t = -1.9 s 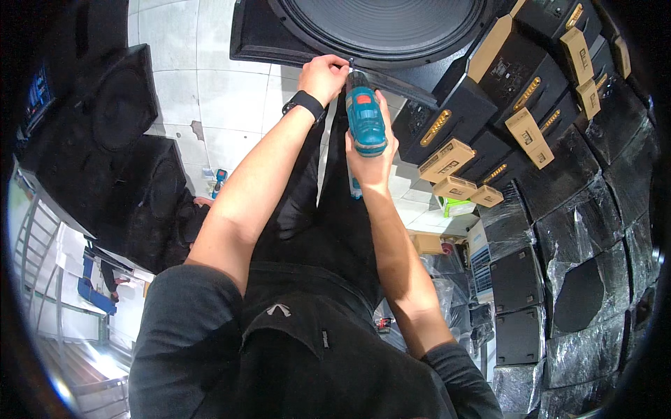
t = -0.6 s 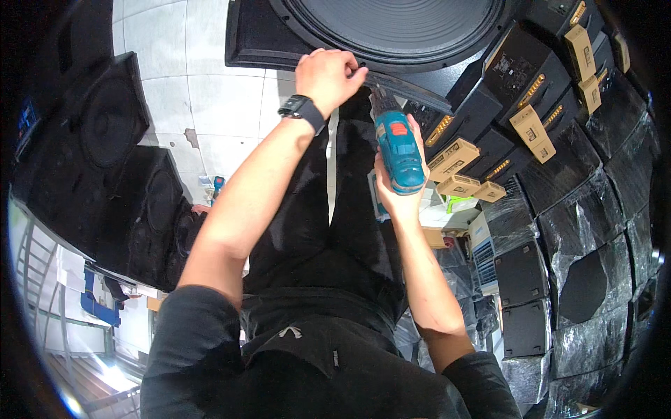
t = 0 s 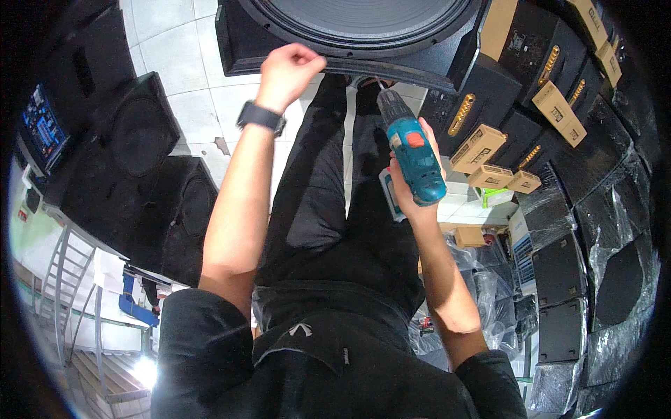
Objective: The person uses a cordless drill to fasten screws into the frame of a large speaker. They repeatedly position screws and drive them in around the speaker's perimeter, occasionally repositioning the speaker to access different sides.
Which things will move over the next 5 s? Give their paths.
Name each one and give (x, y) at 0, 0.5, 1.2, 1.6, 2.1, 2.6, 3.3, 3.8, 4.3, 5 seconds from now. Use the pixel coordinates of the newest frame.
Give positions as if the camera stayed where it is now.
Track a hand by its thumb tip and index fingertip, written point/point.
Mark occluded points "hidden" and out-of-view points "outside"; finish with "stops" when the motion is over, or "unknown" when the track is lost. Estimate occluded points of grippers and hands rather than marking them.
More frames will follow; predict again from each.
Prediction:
teal cordless drill: (413, 153) (394, 126) (369, 176) (382, 139) (376, 139) (364, 182) (350, 176) (357, 133) (354, 119) (352, 124)
black screw: hidden hidden (330, 85) (330, 86) (330, 87) (330, 88) (330, 87) (349, 59) (344, 55) (343, 57)
left hand: (321, 64)/(313, 61) (299, 115)/(301, 110) (315, 78)/(326, 76) (290, 107)/(292, 105) (304, 107)/(308, 104) (320, 78)/(330, 77) (326, 77)/(332, 82) (346, 61)/(347, 60) (340, 60)/(337, 55) (339, 63)/(336, 57)
right hand: (394, 159)/(423, 116) (374, 138)/(402, 97) (345, 176)/(381, 136) (349, 149)/(382, 119) (349, 146)/(383, 113) (343, 188)/(374, 148) (349, 173)/(365, 139) (345, 141)/(378, 101) (340, 133)/(374, 92) (341, 132)/(375, 91)

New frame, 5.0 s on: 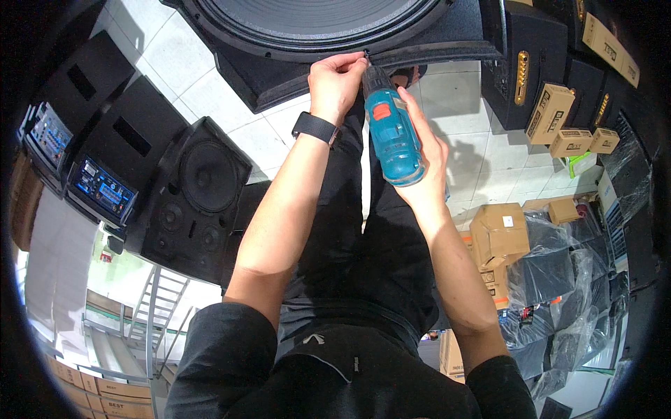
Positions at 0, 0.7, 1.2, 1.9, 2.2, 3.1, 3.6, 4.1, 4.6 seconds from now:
teal cordless drill: (392, 130) (380, 120) (379, 126) (398, 118) (394, 123) (383, 128) (391, 129) (392, 111) (391, 129)
left hand: (364, 62)/(360, 57) (360, 60)/(358, 56) (362, 60)/(362, 57) (364, 60)/(362, 58) (363, 61)/(361, 60) (367, 64)/(363, 58) (368, 61)/(366, 56) (351, 47)/(361, 57) (409, 169)/(424, 130)
right hand: (385, 141)/(404, 85) (372, 141)/(394, 76) (371, 144)/(391, 82) (380, 142)/(405, 84) (378, 142)/(403, 83) (372, 143)/(397, 87) (375, 145)/(399, 90) (395, 127)/(399, 74) (369, 127)/(386, 103)

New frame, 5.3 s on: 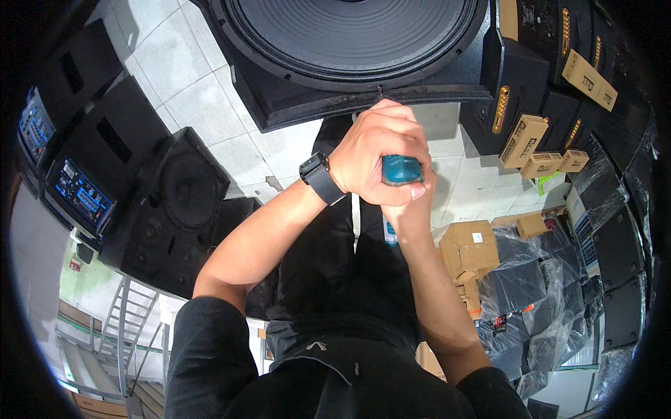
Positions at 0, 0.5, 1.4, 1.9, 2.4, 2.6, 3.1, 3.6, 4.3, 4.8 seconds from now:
teal cordless drill: (399, 164) (400, 170) (387, 149) (391, 150) (395, 150) (400, 150) (400, 148) (401, 149) (402, 147) (404, 144)
left hand: (416, 194)/(420, 169) (412, 195)/(421, 171) (370, 94)/(399, 75) (379, 101)/(408, 77) (381, 104)/(410, 77) stops
right hand: (376, 166)/(397, 140) (374, 164)/(394, 132) (372, 163)/(408, 114) (373, 168)/(408, 117) (372, 167)/(416, 115) (380, 166)/(420, 114) (378, 164)/(414, 114) stops

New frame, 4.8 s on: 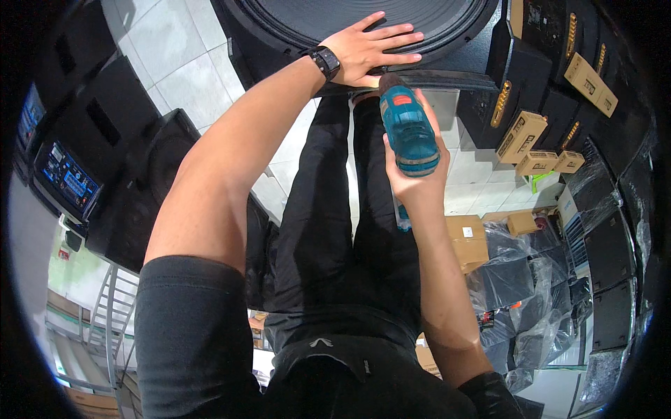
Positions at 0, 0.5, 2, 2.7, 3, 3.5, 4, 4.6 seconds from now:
teal cordless drill: (408, 126) (422, 119) (459, 169) (448, 248) (446, 248) (432, 248) (436, 250) (426, 259)
left hand: (387, 84)/(419, 60) (386, 78)/(418, 60) (368, 67)/(387, 57) (369, 56)/(363, 47) (360, 22)/(356, 18) outside (341, 4)/outside (356, 65)/(366, 55)
right hand: (388, 142)/(416, 95) (403, 133)/(429, 88) (429, 173)/(469, 133) (448, 247)/(458, 228) (447, 247)/(457, 229) (429, 246)/(447, 228) (430, 251)/(452, 230) (415, 258)/(443, 240)

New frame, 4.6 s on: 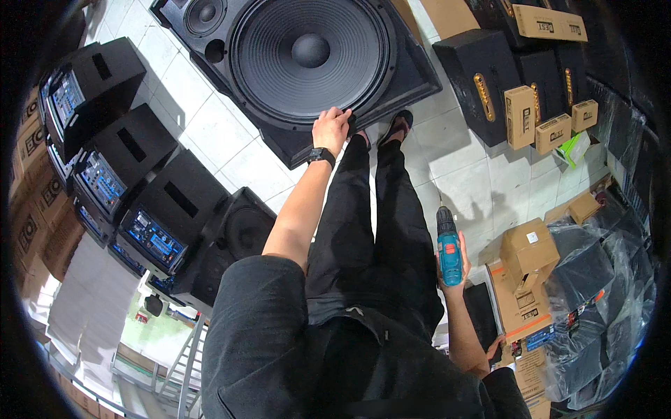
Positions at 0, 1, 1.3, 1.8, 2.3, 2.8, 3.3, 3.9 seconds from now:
teal cordless drill: (449, 251) (448, 329) (524, 397) hidden hidden hidden (572, 260) (536, 199)
black screw: hidden (224, 180) hidden hidden hidden hidden (238, 134) (449, 76)
left hand: (346, 122)/(350, 112) (135, 146)/(167, 107) unknown
right hand: (437, 253)/(460, 231) (408, 311)/(472, 323) unknown

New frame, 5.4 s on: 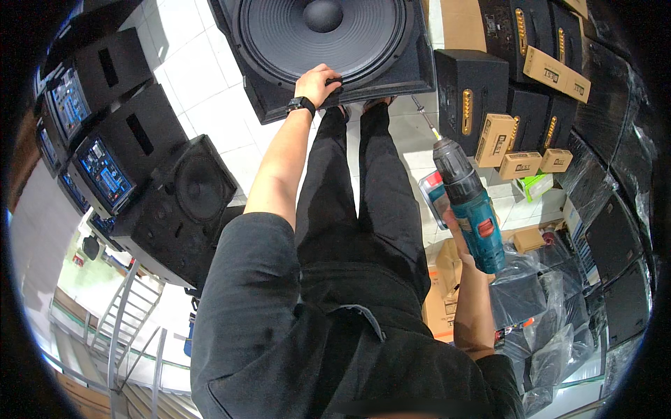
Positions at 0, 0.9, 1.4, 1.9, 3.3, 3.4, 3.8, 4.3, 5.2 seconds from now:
teal cordless drill: (473, 215) (384, 182) (352, 156) (340, 139) (341, 129) stops
black screw: (417, 104) (358, 111) (342, 100) (340, 94) (342, 90) stops
left hand: (338, 85)/(337, 77) (333, 82)/(334, 83) (339, 89)/(340, 93) (334, 94)/(338, 99) (337, 84)/(333, 79) (337, 83)/(333, 79) (337, 82)/(334, 77) (330, 87)/(335, 82) (338, 89)/(336, 84)
right hand: (446, 214)/(461, 184) (379, 182)/(392, 157) (348, 161)/(362, 138) (333, 151)/(359, 123) (333, 143)/(357, 115) (332, 143)/(357, 114) (331, 142)/(356, 113) (333, 140)/(355, 111) (338, 138)/(357, 109)

